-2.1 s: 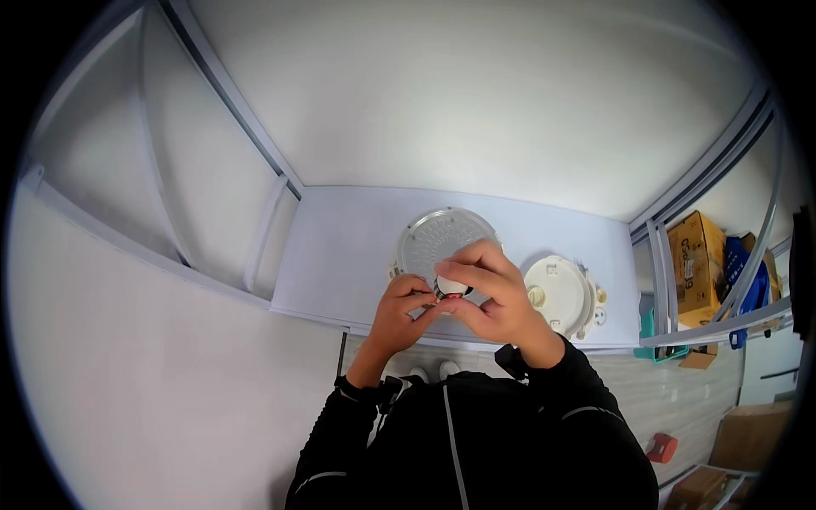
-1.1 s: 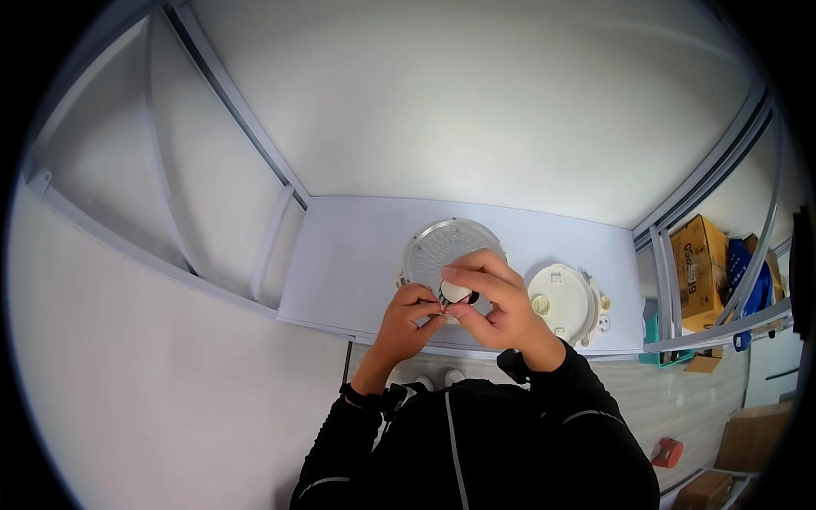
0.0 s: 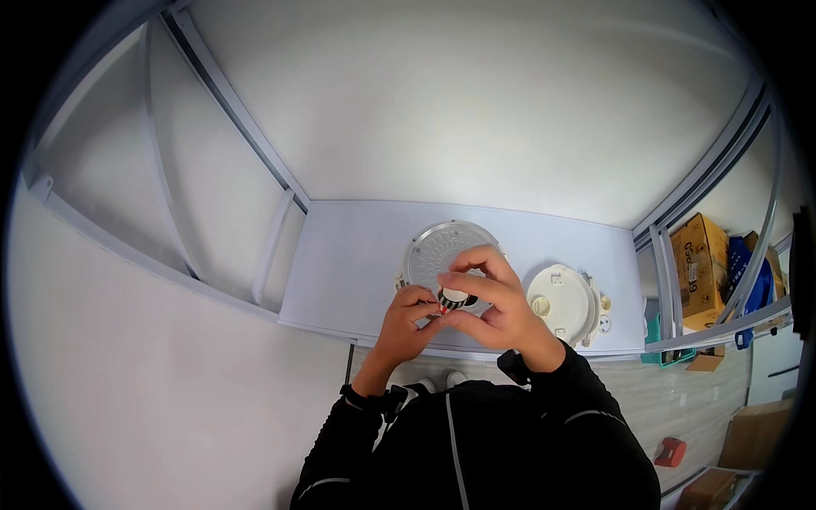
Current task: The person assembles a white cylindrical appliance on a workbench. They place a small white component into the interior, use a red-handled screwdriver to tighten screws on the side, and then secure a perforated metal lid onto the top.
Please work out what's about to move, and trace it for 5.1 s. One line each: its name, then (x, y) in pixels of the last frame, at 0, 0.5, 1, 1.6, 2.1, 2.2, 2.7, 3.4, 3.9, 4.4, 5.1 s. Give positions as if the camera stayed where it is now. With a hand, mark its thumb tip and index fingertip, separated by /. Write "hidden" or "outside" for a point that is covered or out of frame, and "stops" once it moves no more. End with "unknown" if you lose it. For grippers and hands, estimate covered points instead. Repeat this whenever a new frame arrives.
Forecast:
red-handled screwdriver: (453, 301) (458, 297) (454, 293) (453, 297) (453, 301) (452, 301) (458, 295) (453, 287) stops
right hand: (451, 304)/(440, 271) (456, 306)/(446, 272) (453, 303)/(445, 265) (452, 312)/(444, 273) (450, 315)/(446, 278) (449, 310)/(444, 276) (452, 302)/(450, 268) (452, 297)/(443, 256) (456, 295)/(446, 249) (450, 297)/(449, 239) (453, 295)/(442, 245)

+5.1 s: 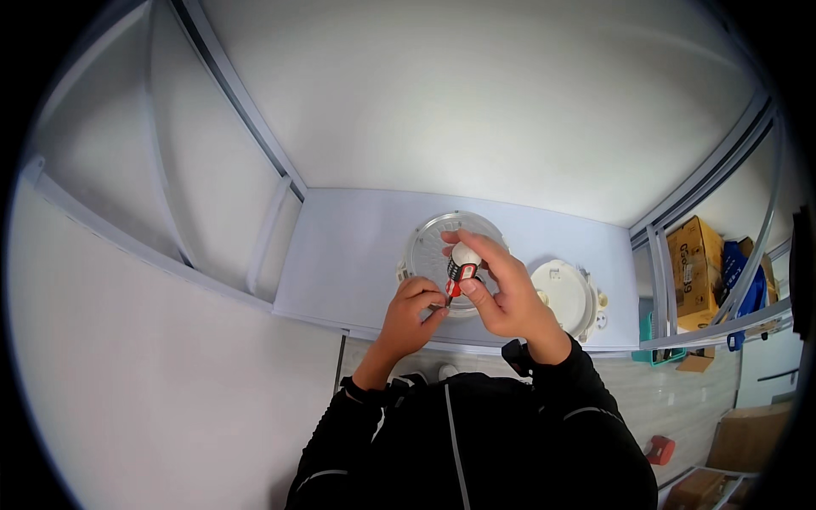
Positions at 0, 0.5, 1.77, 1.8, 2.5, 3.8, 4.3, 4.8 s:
red-handled screwdriver: (459, 274) (461, 282) (461, 285) (461, 286) (462, 283) (466, 272) (510, 251) (531, 254)
left hand: (444, 310)/(441, 302) (444, 311)/(440, 303) (448, 311)/(441, 303) (448, 311)/(441, 303) (449, 311)/(442, 303) (450, 309)/(442, 302) (448, 304)/(446, 297) (432, 299)/(429, 283)
right hand: (461, 286)/(452, 235) (459, 300)/(454, 250) (458, 299)/(458, 253) (456, 303)/(457, 255) (465, 290)/(456, 251) (464, 279)/(471, 231) (521, 245)/(539, 202) (513, 253)/(520, 232)

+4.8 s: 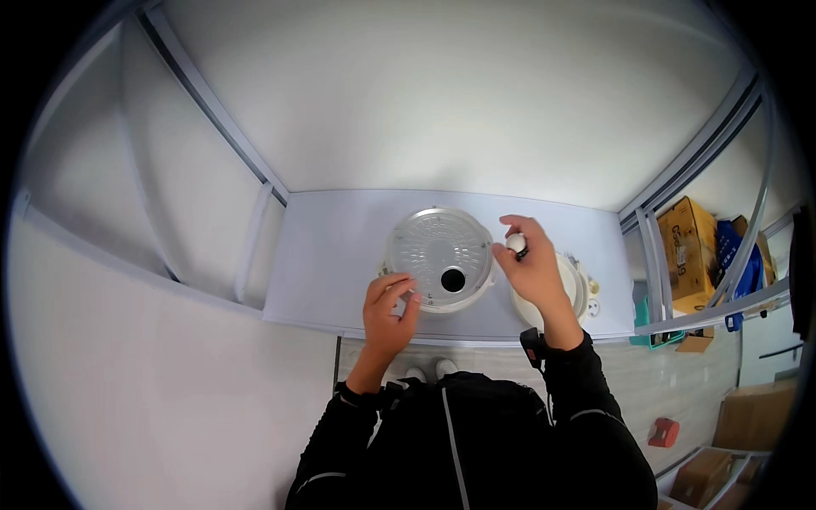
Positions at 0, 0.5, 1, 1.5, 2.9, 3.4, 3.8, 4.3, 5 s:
red-handled screwdriver: (515, 246) (497, 261) (444, 263) (370, 277) (520, 299) (510, 311) (491, 310) (497, 302) (416, 272)
round perforated metal lid: (440, 256) (436, 256) (380, 257) (312, 261) (478, 268) (479, 286) (460, 290) (463, 288) (411, 291)
white rice cooker with hinged lid ring: (440, 278) (435, 276) (385, 275) (320, 279) (314, 269) (314, 269) (314, 269) (314, 269) (316, 262)
left hand: (416, 297)/(412, 281) (390, 279)/(381, 261) (338, 275)/(329, 259) (277, 269)/(274, 256) (433, 267)/(426, 247) (439, 285)/(434, 265) (426, 293)/(419, 277) (440, 289)/(423, 269) (346, 296)/(339, 284)
right hand: (496, 246)/(503, 224) (482, 259)/(485, 236) (429, 265)/(431, 238) (353, 280)/(364, 250) (505, 300)/(522, 278) (499, 316)/(508, 301) (482, 316)/(487, 297) (487, 305)/(501, 269) (398, 272)/(404, 223)

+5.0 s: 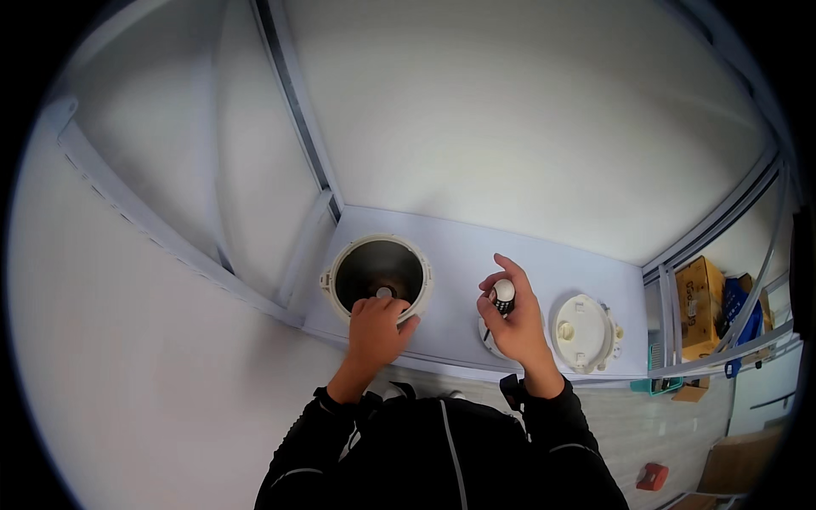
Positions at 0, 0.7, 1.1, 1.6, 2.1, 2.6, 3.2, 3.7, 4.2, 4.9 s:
red-handled screwdriver: (500, 305) (453, 313) (419, 321) (424, 334) (469, 328) (443, 291) (420, 288) (417, 287) (419, 291) (423, 287)
white rice cooker with hinged lid ring: (377, 280) (378, 282) (381, 280) (402, 285) (409, 286) (402, 282) (401, 284) (401, 284) (404, 282) (408, 281)
left hand: (411, 319)/(406, 306) (345, 294)/(331, 271) (304, 279)/(297, 260) (338, 262)/(331, 242) (358, 305)/(345, 295) (383, 310)/(364, 272) (397, 318)/(359, 268) (399, 318)/(358, 267) (399, 316)/(364, 270) (352, 284)/(344, 265)
right hand: (482, 302)/(494, 258) (438, 314)/(444, 271) (421, 331)/(414, 299) (427, 347)/(422, 324) (465, 310)/(478, 280) (433, 293)/(457, 267) (408, 290)/(427, 273) (402, 289)/(419, 275) (419, 295)/(435, 281) (416, 321)/(410, 316)

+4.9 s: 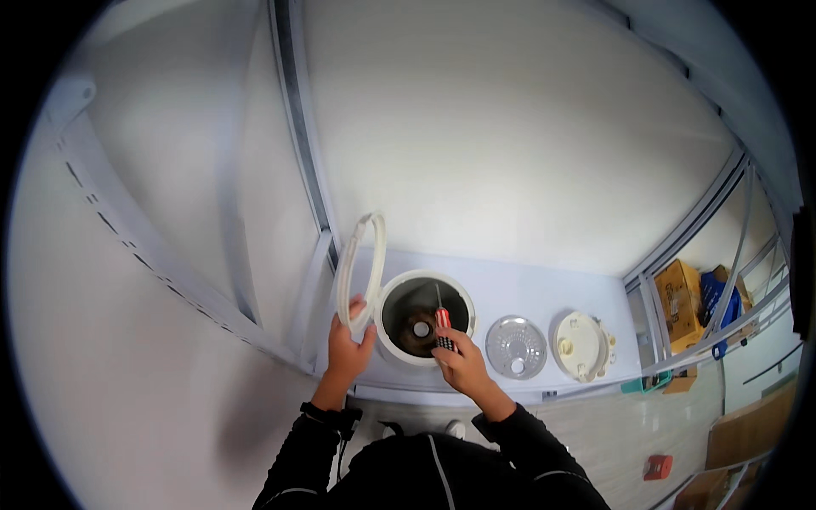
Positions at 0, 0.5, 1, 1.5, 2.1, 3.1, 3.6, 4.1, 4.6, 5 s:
red-handled screwdriver: (442, 323) (530, 308) (553, 323) (551, 327) (523, 346) (514, 379) (489, 405) (480, 397) stops
white rice cooker with hinged lid ring: (425, 317) (443, 319) (437, 306) stops
left hand: (371, 325)/(362, 307) (407, 349)/(410, 342) (455, 360)/(456, 344) (470, 348)/(461, 331) (444, 369)/(451, 328) (489, 375)/(488, 369) (475, 376)/(475, 379) (464, 367)/(453, 354) (478, 378)/(453, 353) (477, 378)/(451, 354)
right hand: (437, 355)/(433, 351) (515, 325)/(525, 321) (538, 346)/(560, 346) (534, 353)/(556, 353) (510, 366)/(545, 351) (514, 405)/(520, 397) (491, 432)/(493, 394) (482, 421)/(484, 388) (479, 412)/(480, 382) (479, 411)/(478, 382)

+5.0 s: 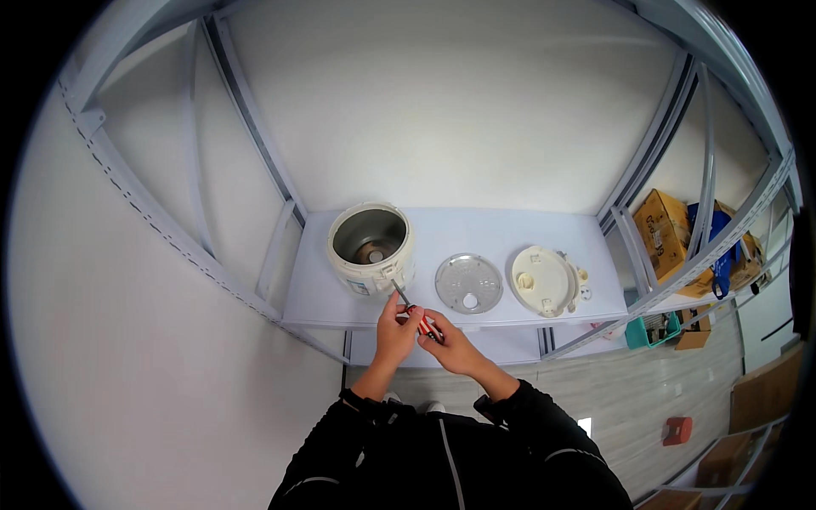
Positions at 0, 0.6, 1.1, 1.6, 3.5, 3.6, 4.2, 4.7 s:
left hand: (419, 309)/(396, 290) (414, 305)/(411, 300) (405, 299)/(416, 297) (412, 304)/(414, 301) (414, 311)/(415, 302) (414, 311)/(415, 302) (420, 308)/(417, 299) (418, 305)/(417, 301)
right hand: (419, 339)/(418, 312) (424, 339)/(418, 302) (428, 316)/(431, 302) (412, 338)/(424, 316) (419, 337)/(426, 306) (420, 336)/(428, 305) (423, 336)/(433, 304) (425, 343)/(431, 308)

